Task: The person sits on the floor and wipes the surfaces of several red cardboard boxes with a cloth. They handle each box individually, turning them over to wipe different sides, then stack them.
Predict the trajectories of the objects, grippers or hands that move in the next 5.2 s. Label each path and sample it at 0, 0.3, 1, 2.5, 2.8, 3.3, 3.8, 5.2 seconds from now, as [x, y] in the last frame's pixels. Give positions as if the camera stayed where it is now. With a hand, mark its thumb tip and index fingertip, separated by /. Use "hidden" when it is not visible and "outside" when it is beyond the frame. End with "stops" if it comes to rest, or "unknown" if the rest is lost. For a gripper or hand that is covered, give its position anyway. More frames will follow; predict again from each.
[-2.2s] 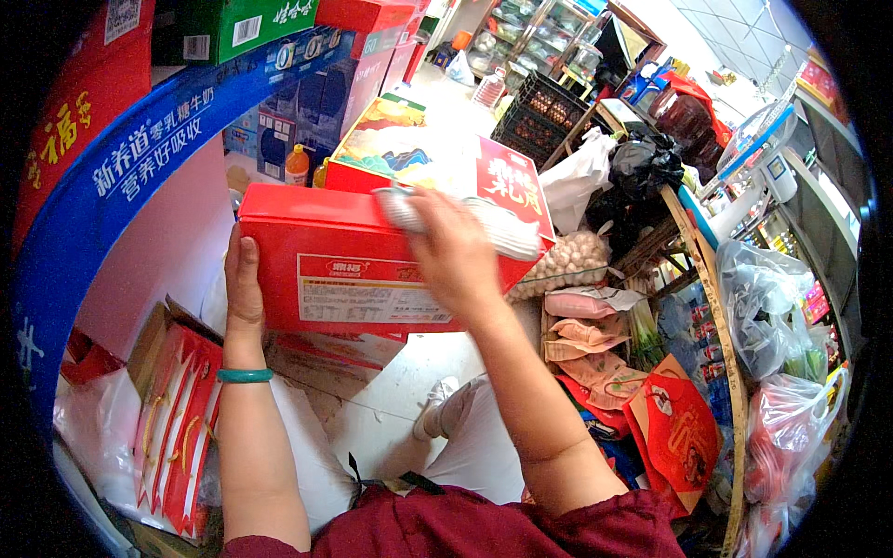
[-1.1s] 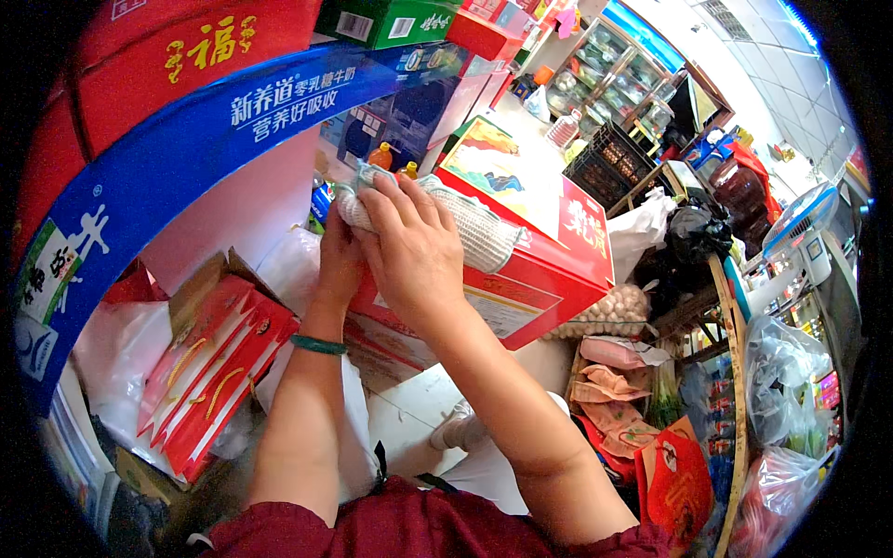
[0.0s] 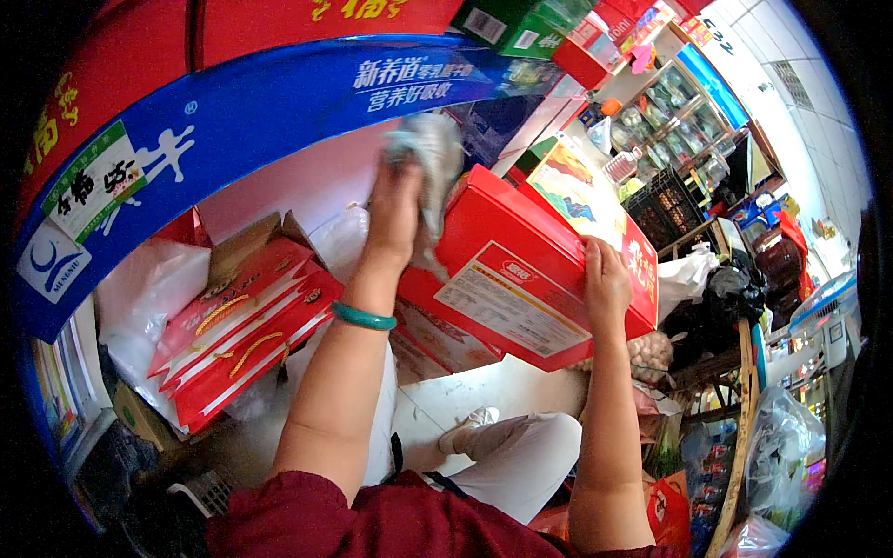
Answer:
red gift box with gold characters and colorful figures: [513, 272] [515, 272] [513, 268] [520, 281] [512, 281] [527, 293] [538, 289] [554, 310]
pale gray ribbed cloth: [430, 174] [429, 227] [428, 216] [455, 236] [493, 276] [474, 214] [514, 310] [560, 256]
left hand: [412, 164]/[419, 149] [434, 209]/[439, 211] [435, 223]/[440, 217] [491, 258]/[496, 219] [519, 302]/[544, 277] [485, 227]/[500, 185] [506, 316]/[518, 297] [541, 207]/[520, 194]
right hand: [595, 244]/[589, 241] [599, 248]/[593, 245] [598, 242]/[594, 239] [590, 240]/[587, 237] [590, 240]/[587, 237] [589, 243]/[586, 241] [584, 242]/[581, 242] [543, 238]/[552, 222]

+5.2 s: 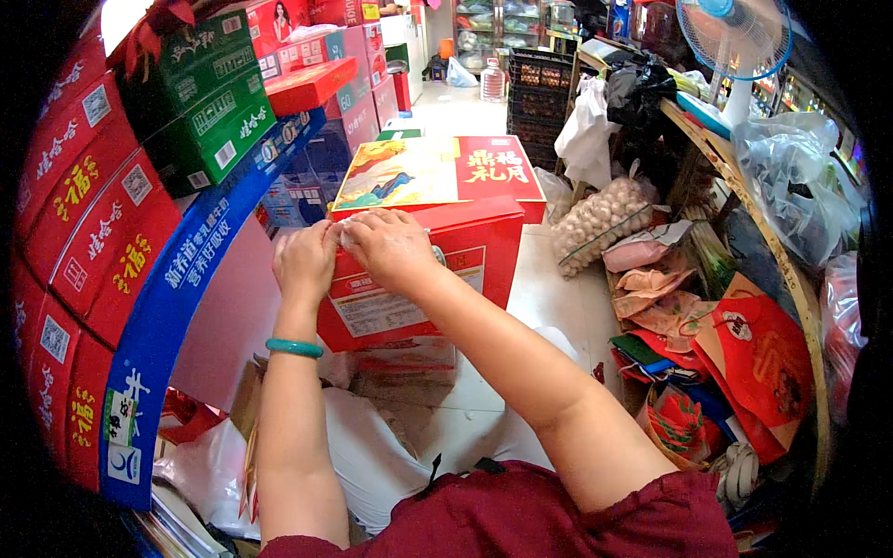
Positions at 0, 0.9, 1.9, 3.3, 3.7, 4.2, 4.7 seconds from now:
red gift box with gold characters and colorful figures: [421, 275] [416, 271] [416, 271] [412, 370] [410, 377] [439, 362] [443, 371]
pale gray ribbed cloth: [380, 240] [498, 296] [502, 311] [499, 294] [500, 286] [530, 260] [570, 289]
left hand: [335, 225]/[326, 227] [329, 231]/[317, 235] [329, 237]/[316, 233] [252, 400]/[279, 387] [274, 408]/[297, 399] [313, 407]/[333, 400] [329, 406]/[344, 398]
right hand: [350, 244]/[352, 226] [521, 257]/[502, 256] [511, 289]/[501, 289] [509, 299]/[492, 301] [514, 294]/[503, 296] [540, 271]/[530, 265] [571, 270]/[561, 271]

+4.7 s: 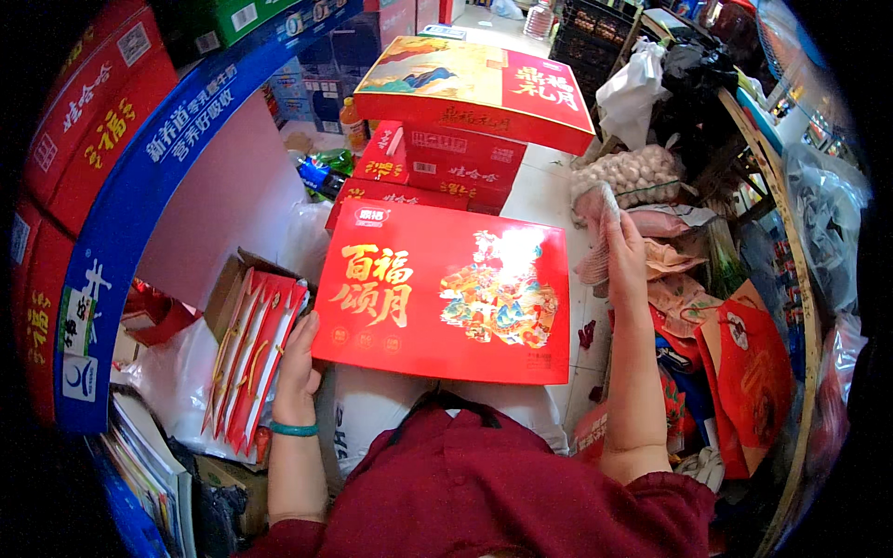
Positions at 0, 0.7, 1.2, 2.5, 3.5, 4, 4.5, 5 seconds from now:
pale gray ribbed cloth: [600, 234] [459, 265] [473, 226] [419, 230] [543, 327] [453, 298] [537, 228] [560, 290]
right hand: [606, 215]/[594, 214] [434, 310]/[427, 271] [458, 256]/[459, 231] [388, 262]/[392, 238] [524, 379]/[522, 347] [436, 350]/[432, 316] [532, 241]/[540, 219] [548, 321]/[559, 294]

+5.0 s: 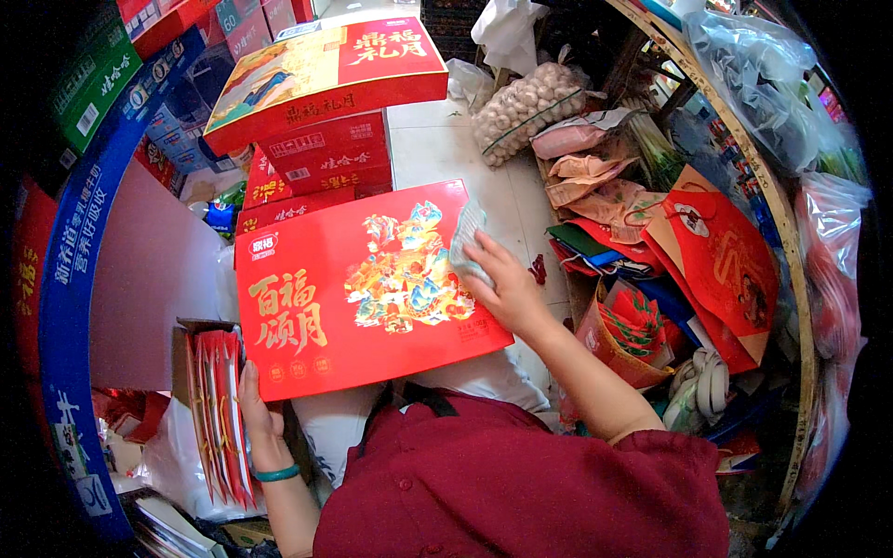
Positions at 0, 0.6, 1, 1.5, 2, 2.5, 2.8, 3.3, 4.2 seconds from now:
red gift box with gold characters and colorful figures: [367, 292] [367, 291] [365, 290] [368, 290] [360, 289] [362, 285] [360, 282] [358, 283] [334, 305]
pale gray ribbed cloth: [470, 244] [518, 269] [476, 214] [513, 331] [481, 306] [310, 366] [333, 354] [533, 273] [292, 328]
left hand: [247, 361]/[261, 347] [249, 362]/[261, 347] [244, 361]/[259, 346] [247, 358]/[261, 342] [251, 354]/[266, 339] [255, 355]/[271, 343] [257, 357]/[271, 342] [266, 365]/[272, 346] [335, 360]/[268, 322]
right hand: [469, 281]/[471, 249] [531, 255]/[514, 251] [476, 210]/[462, 216] [511, 352]/[514, 318] [496, 349]/[467, 345] [340, 408]/[305, 399] [367, 398]/[335, 390] [547, 283]/[534, 273] [320, 286]/[288, 300]

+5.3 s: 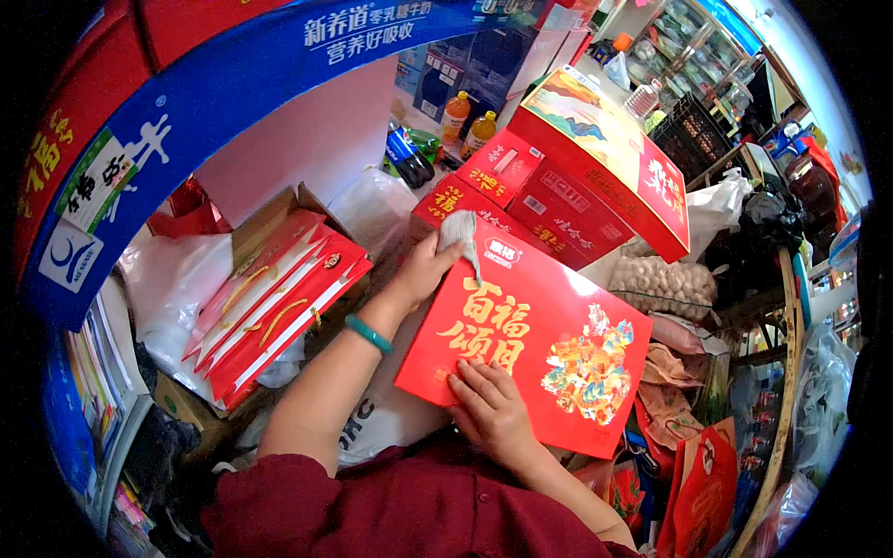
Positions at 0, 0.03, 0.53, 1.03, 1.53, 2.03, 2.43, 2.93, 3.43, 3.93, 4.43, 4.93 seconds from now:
pale gray ribbed cloth: [458, 237] [462, 232] [466, 239] [466, 256] [562, 285] [497, 265] [463, 325] [460, 348] [456, 346] [548, 362] [571, 299] [609, 299]
left hand: [462, 247]/[466, 234] [467, 236]/[471, 224] [467, 265]/[476, 226] [465, 291]/[470, 254] [580, 326]/[600, 296] [497, 304]/[520, 273] [450, 377]/[481, 347] [379, 287]/[384, 274] [425, 255]/[434, 267] [423, 261]/[429, 268] [422, 261]/[428, 264] [420, 260]/[423, 264]
right hand: [461, 407]/[458, 377] [461, 407]/[458, 377] [448, 404]/[448, 373] [444, 399]/[441, 369] [440, 399]/[436, 377] [432, 396]/[429, 371] [472, 379]/[488, 359] [430, 397]/[434, 362] [430, 398]/[432, 367] [525, 401]/[532, 373] [538, 323]/[556, 297] [597, 318]/[609, 298]

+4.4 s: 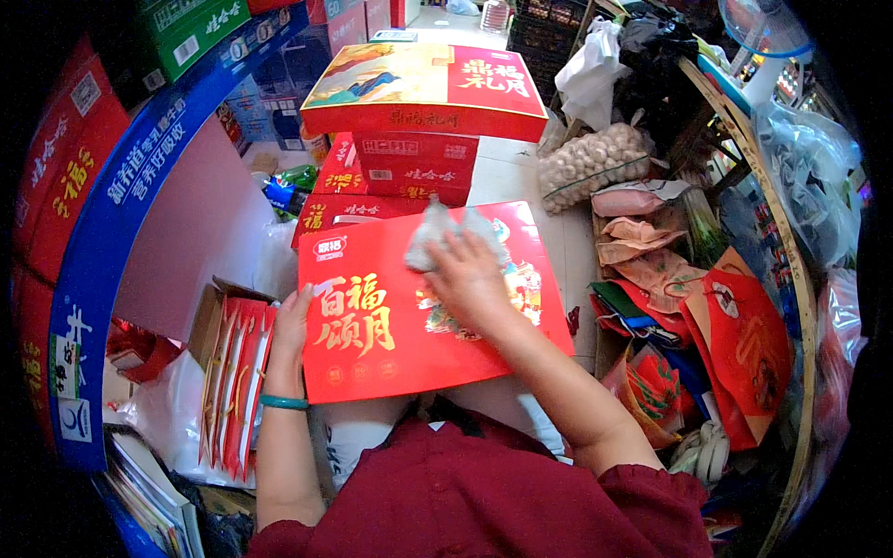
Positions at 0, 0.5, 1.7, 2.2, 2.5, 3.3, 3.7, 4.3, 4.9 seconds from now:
red gift box with gold characters and colorful figures: [430, 303] [430, 303] [437, 311] [433, 309] [446, 307] [450, 298] [441, 304] [430, 308] [431, 309]
pale gray ribbed cloth: [449, 237] [498, 213] [332, 237] [423, 218] [587, 216] [560, 309] [568, 364] [473, 236] [502, 202]
left hand: [308, 285]/[321, 283] [307, 285]/[319, 285] [307, 324]/[296, 295] [291, 338]/[287, 309] [295, 326]/[291, 299] [295, 294]/[310, 289] [302, 293]/[317, 291] [305, 295]/[319, 292] [316, 299]/[324, 293]
right hand: [432, 278]/[433, 244] [497, 237]/[497, 211] [320, 226]/[325, 215] [447, 224]/[442, 214] [591, 203]/[580, 204] [566, 304]/[552, 299] [583, 352]/[571, 350] [462, 273]/[462, 245] [509, 214]/[508, 199]

